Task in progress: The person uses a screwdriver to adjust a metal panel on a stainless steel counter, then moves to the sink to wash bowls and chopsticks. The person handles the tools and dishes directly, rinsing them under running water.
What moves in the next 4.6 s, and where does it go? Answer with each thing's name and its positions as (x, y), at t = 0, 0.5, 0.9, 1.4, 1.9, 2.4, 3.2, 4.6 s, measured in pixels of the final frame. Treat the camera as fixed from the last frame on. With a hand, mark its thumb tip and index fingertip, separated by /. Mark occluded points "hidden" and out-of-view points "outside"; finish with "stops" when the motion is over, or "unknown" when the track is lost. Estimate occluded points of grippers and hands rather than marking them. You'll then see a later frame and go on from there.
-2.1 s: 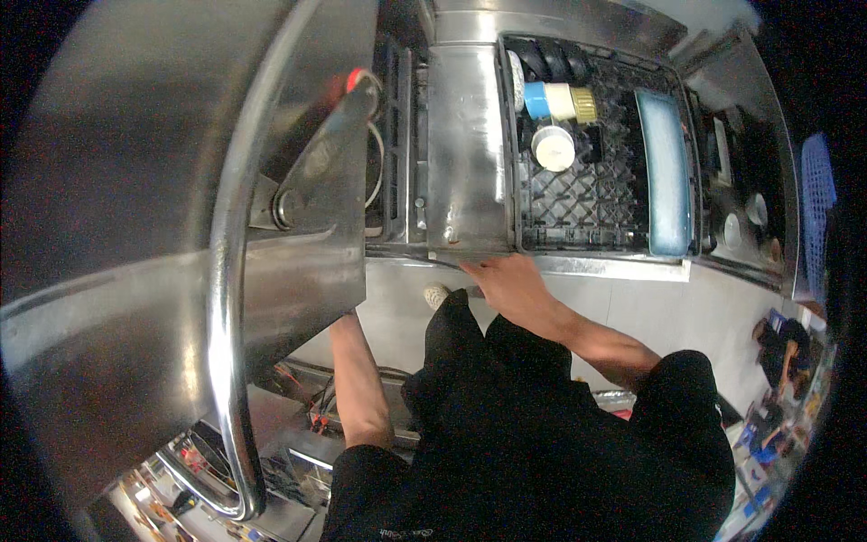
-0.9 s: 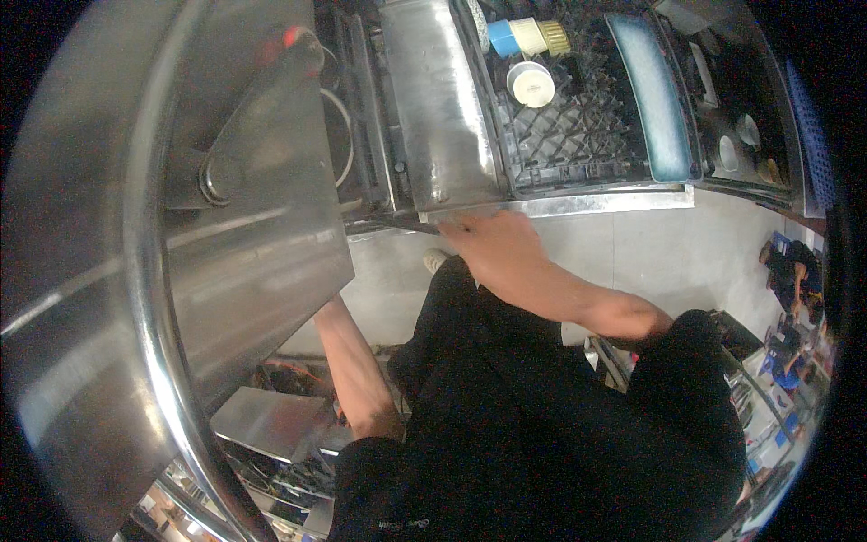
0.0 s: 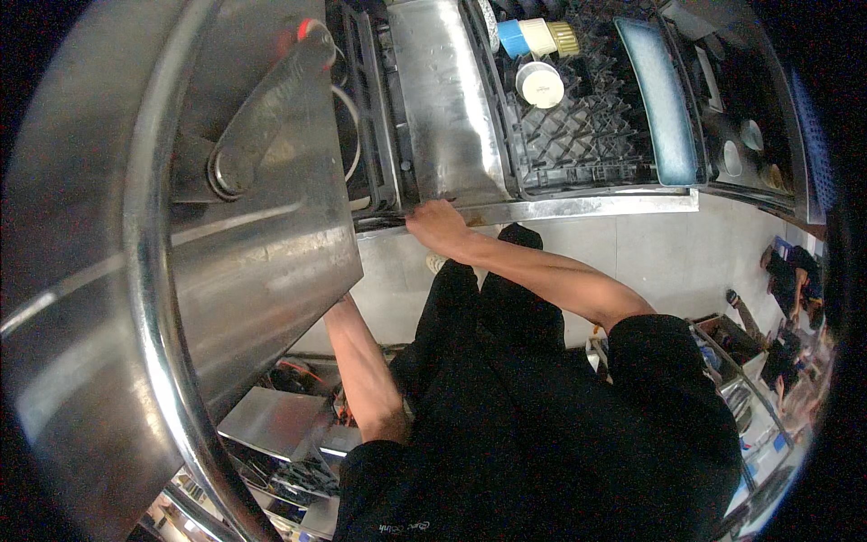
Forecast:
orange and black screwdriver: hidden hidden hidden hidden hidden hidden (420, 249) (475, 275)
metal tongs: (385, 222) (381, 222) (381, 220) (382, 223) (382, 223) (402, 234) (531, 199) (618, 135)
left hand: (305, 239)/(311, 231) (306, 240)/(311, 232) (307, 241)/(313, 233) (309, 241)/(316, 233) (307, 239)/(314, 232) (303, 234)/(310, 227) (430, 237)/(425, 232) (496, 263)/(492, 248)
right hand: (420, 227)/(420, 222) (416, 228)/(418, 224) (417, 226)/(419, 223) (415, 231)/(418, 229) (425, 238)/(423, 229) (473, 258)/(449, 235) (575, 243)/(573, 212) (624, 179)/(650, 159)

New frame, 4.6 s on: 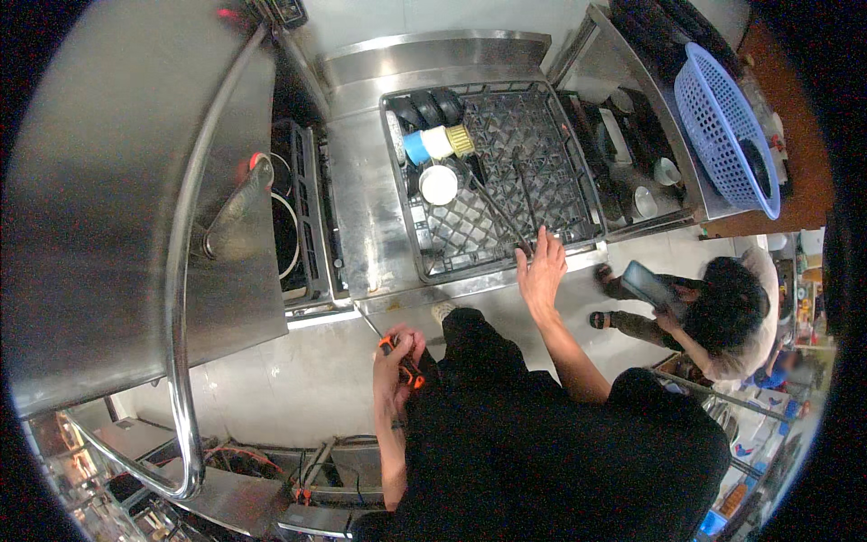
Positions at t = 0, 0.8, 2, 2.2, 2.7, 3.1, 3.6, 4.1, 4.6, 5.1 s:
orange and black screwdriver: (393, 351) (448, 335) (326, 391) (310, 388) (317, 380) (331, 385) (323, 379) (329, 342) (328, 334) (331, 332)
left hand: (408, 339)/(407, 328) (365, 312)/(369, 301) (291, 340)/(298, 331) (277, 351)/(286, 342) (268, 330)/(277, 327) (260, 298)/(263, 296) (261, 298)/(261, 298) (262, 301)/(266, 300) (265, 298)/(268, 299) (269, 305)/(271, 301)
right hand: (521, 251)/(542, 228) (468, 354)/(468, 331) (343, 399)/(326, 404) (314, 401)/(310, 393) (316, 391)/(314, 382) (330, 397)/(327, 390) (323, 392)/(320, 385) (328, 352)/(331, 354) (327, 343)/(330, 347) (331, 340)/(333, 344)

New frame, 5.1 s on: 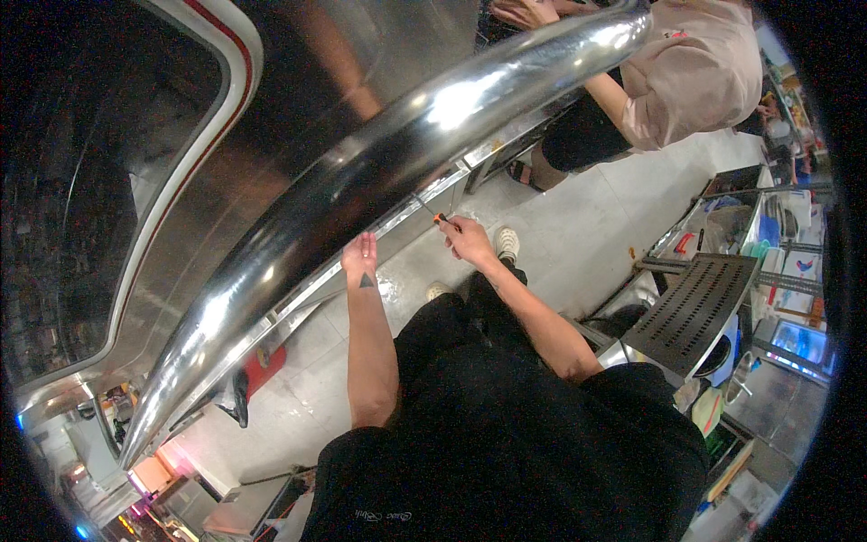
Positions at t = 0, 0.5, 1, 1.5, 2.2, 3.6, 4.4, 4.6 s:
orange and black screwdriver: (439, 218) (434, 215) (454, 230) (447, 230) (443, 233) (449, 230) hidden hidden
left hand: (354, 235)/(355, 231) (350, 232)/(352, 232) (403, 223)/(415, 215) (415, 213)/(423, 209) (426, 209)/(431, 207) (421, 212)/(432, 210) (431, 210)/(438, 209) (431, 220)/(442, 217)

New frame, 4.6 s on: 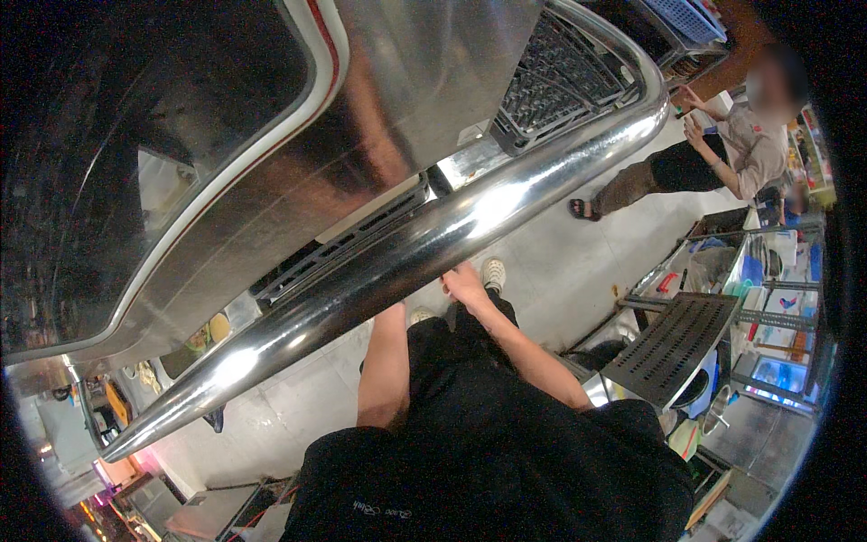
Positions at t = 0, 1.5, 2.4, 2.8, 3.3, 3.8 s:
orange and black screwdriver: hidden (422, 234) (422, 238) (424, 239) (427, 240) (322, 317)
left hand: (430, 245)/(440, 243) (426, 241)/(436, 239) (424, 238)/(441, 240) (410, 241)/(424, 248) (430, 240)/(444, 247) (310, 313)/(333, 303)
right hand: (440, 261)/(441, 267) (431, 250)/(434, 252) (429, 257)/(435, 253) (428, 246)/(425, 251) (431, 267)/(438, 258) (327, 332)/(335, 310)

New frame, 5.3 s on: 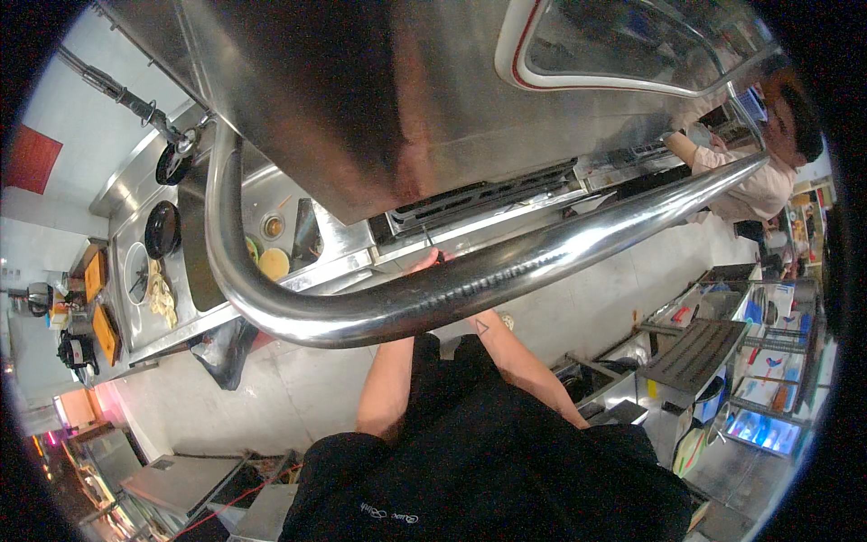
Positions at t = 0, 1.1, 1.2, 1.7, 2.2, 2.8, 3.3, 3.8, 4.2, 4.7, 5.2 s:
orange and black screwdriver: (435, 249) (433, 254) (431, 255) (431, 279) (609, 337) (677, 327) (720, 293) (735, 266) (745, 251) (764, 260) (771, 286)
metal tongs: hidden hidden hidden hidden (656, 133) (690, 118) (751, 269) (758, 243) (753, 224) (753, 234) (738, 223)
left hand: (428, 251)/(442, 254) (431, 243)/(435, 262) (432, 247)/(432, 265) (433, 256)/(438, 277) (652, 186)/(653, 171) (702, 139)/(705, 137) (759, 268)/(758, 267) (765, 246)/(763, 242) (759, 215)/(757, 218) (755, 224)/(754, 224) (740, 222)/(740, 222)
right hand: (454, 262)/(441, 264) (429, 272)/(431, 278) (431, 266)/(430, 277) (434, 277)/(436, 290) (607, 335)/(598, 349) (680, 325)/(668, 333) (722, 290)/(715, 298) (736, 263)/(731, 269) (745, 249)/(743, 254) (764, 259)/(762, 257) (772, 285)/(770, 283)

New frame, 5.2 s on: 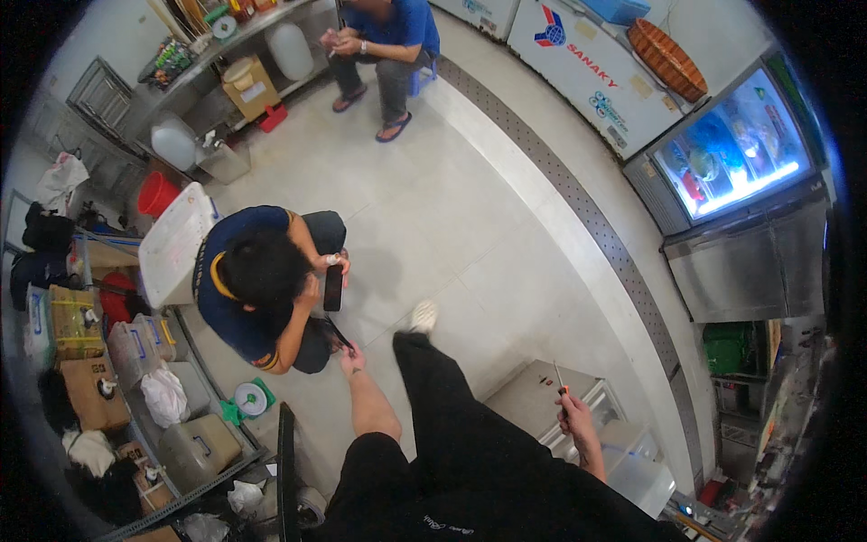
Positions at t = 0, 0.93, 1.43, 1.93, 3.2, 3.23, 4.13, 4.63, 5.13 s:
orange and black screwdriver: (562, 390) (638, 318) (692, 332) (717, 385) hidden hidden hidden hidden hidden
metal tongs: (339, 336) (397, 327) (630, 236) (724, 311) (780, 356) (781, 356) (802, 417) (805, 394) hidden
left hand: (338, 349)/(338, 343) (436, 290)/(428, 289) (635, 237)/(625, 231) (727, 304)/(723, 298) (786, 351)/(783, 348) (787, 352)/(784, 349) (797, 405)/(804, 397) (779, 390)/(780, 386) (771, 405)/(770, 401)
right hand: (564, 396)/(557, 405) (641, 318)/(632, 323) (692, 330)/(682, 336) (719, 382)/(714, 388) unknown

